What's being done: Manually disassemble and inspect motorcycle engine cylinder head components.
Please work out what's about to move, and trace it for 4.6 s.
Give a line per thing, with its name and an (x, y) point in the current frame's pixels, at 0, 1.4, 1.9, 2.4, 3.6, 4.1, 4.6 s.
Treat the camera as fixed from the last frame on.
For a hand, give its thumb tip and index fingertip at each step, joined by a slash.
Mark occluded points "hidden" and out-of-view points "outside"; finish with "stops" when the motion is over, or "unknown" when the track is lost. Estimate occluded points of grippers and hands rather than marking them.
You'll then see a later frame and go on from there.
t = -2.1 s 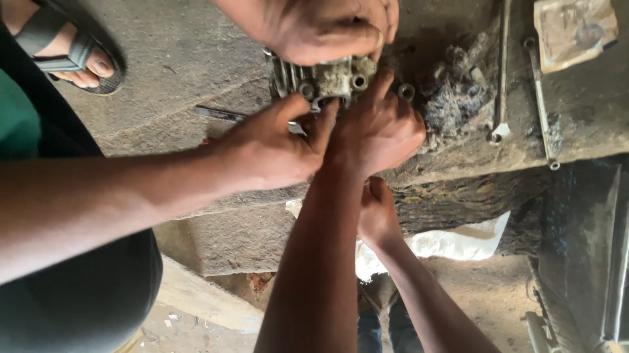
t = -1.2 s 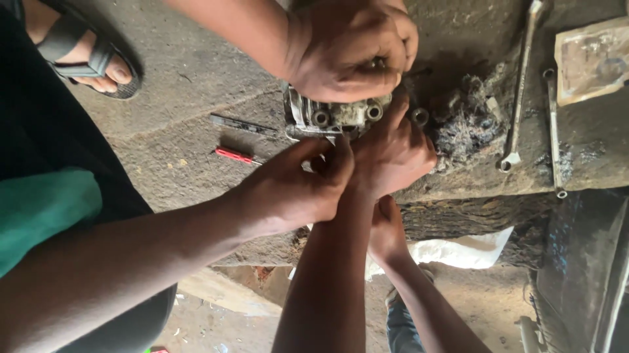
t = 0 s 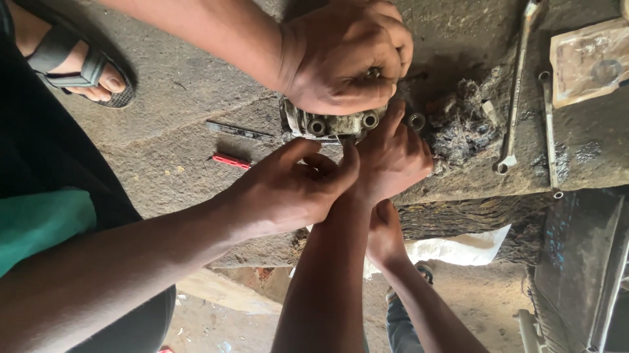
small red-handled screwdriver: (245, 165) (245, 165) (245, 165) hidden hidden (322, 160) (326, 148)
finned metal cylinder head: (334, 100) (333, 101) (333, 102) (334, 94) (330, 87) (335, 90) (334, 92)
left hand: (312, 140)/(304, 144) (301, 141)/(325, 138) (310, 136)/(304, 148) (303, 130)/(315, 128) (287, 189)/(283, 192) (293, 160)/(341, 128) (281, 152)/(338, 140)
right hand: (354, 217)/(356, 213) (355, 217)/(356, 211) (355, 216)/(355, 207) (355, 208)/(356, 207) (360, 200)/(361, 210) stops

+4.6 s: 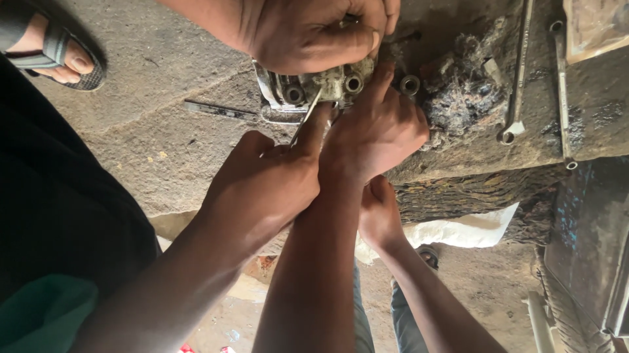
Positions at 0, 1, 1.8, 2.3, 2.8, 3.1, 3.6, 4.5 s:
small red-handled screwdriver: (297, 135) (289, 149) (294, 148) (291, 136) (288, 137) (287, 138) (285, 140) (307, 105)
finned metal cylinder head: (314, 69) (311, 75) (309, 71) (311, 80) (315, 47) (302, 50) (306, 53) (309, 47)
left hand: (259, 139)/(324, 123) (259, 135)/(315, 119) (277, 119)/(275, 120) (268, 132)/(267, 129) (309, 152)/(302, 133) (274, 148)/(296, 123) (274, 151)/(296, 125) (284, 131)/(272, 116)
right hand: (355, 181)/(350, 201) (349, 192)/(344, 192) (352, 187)/(342, 186) (353, 191)/(342, 193) (347, 173)/(341, 189) (344, 178)/(348, 197) (349, 173)/(345, 191) (351, 174)/(346, 191)

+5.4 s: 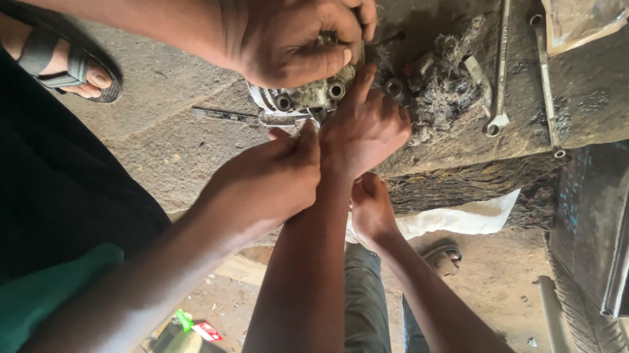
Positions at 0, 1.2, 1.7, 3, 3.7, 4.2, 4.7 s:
small red-handled screwdriver: (305, 125) (302, 134) (300, 143) (301, 139) (301, 144) stops
left hand: (282, 170)/(280, 145) (278, 157)/(280, 141) (284, 158)/(278, 140) (279, 160)/(269, 147) (287, 152)/(277, 140) (285, 158)/(271, 150) (287, 161)/(270, 146)

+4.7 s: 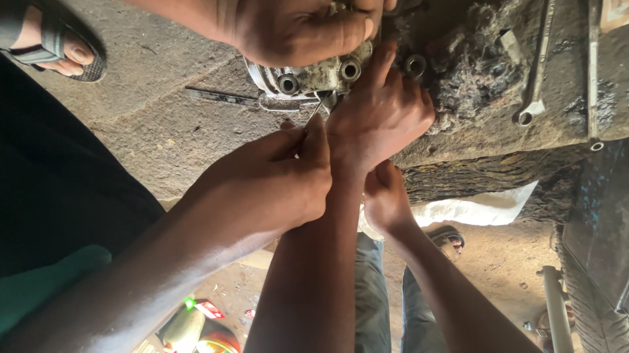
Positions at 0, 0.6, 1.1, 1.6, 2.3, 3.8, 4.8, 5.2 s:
small red-handled screwdriver: (306, 126) (304, 118) (303, 120) (300, 119) (297, 131) (307, 132) (280, 134) (273, 126)
left hand: (288, 145)/(269, 127) (282, 149)/(251, 131) (283, 143)/(271, 127) (292, 144)/(296, 111) (256, 164)/(289, 145) (272, 103)/(300, 85) (250, 136)/(304, 111) (267, 140)/(291, 103)

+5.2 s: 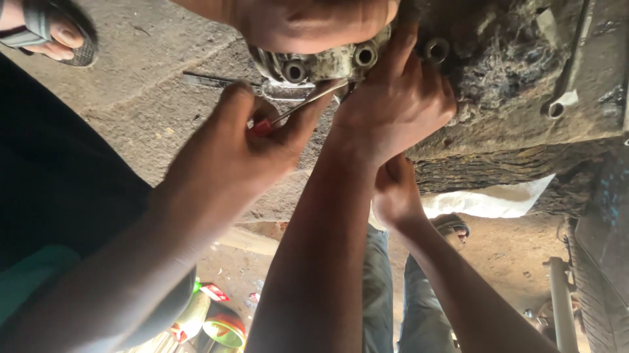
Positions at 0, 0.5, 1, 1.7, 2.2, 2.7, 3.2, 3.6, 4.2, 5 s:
small red-handled screwdriver: (278, 120) (301, 135) (298, 122) (305, 127) (303, 117) (314, 132) (323, 127) (319, 154) (321, 128) (340, 98)
finned metal cylinder head: (321, 38) (321, 42) (322, 44) (314, 50) (315, 40) (315, 50) (321, 47) (321, 50) (331, 45) (327, 48)
left hand: (273, 135)/(299, 96) (314, 136)/(317, 96) (270, 118)/(322, 89) (262, 116)/(248, 125) (266, 119)/(297, 98) (276, 108)/(329, 89) (283, 113)/(335, 97) (293, 171)/(320, 151) (281, 107)/(286, 108) (278, 99)/(283, 112)
right hand: (376, 160)/(368, 162) (373, 158)/(359, 156) (376, 159)/(363, 149) (367, 168)/(362, 159) (369, 165)/(363, 162) (373, 164)/(363, 165) (375, 163)/(368, 151) (374, 169)/(375, 155) (384, 163)/(376, 145) (386, 163)/(377, 149)

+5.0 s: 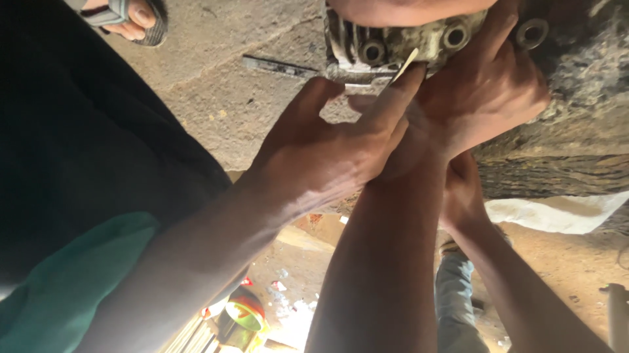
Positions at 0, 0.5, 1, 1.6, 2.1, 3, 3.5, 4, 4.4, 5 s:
small red-handled screwdriver: (387, 88) (365, 111) (348, 121) (341, 115) (344, 110) (348, 110) (334, 146) (315, 131) (296, 151) (273, 167)
finned metal cylinder head: (403, 22) (404, 21) (388, 25) (378, 18) (380, 11) (383, 25) (391, 23) (374, 15) outside outside
left hand: (341, 76)/(344, 91) (342, 75)/(354, 80) (325, 84)/(354, 73) (303, 99)/(325, 91) (299, 97)/(305, 113) (310, 94)/(338, 89) (311, 104)/(362, 80) (288, 109)/(332, 110) (314, 196)/(360, 123) (260, 214)/(280, 169)
right hand: (430, 160)/(421, 145) (429, 159)/(421, 142) (417, 161)/(410, 144) (404, 165)/(405, 148) (410, 158)/(403, 145) (404, 163)/(392, 147) (405, 165)/(396, 153) (408, 159)/(398, 152) (415, 149)/(407, 159) (422, 142)/(404, 156)

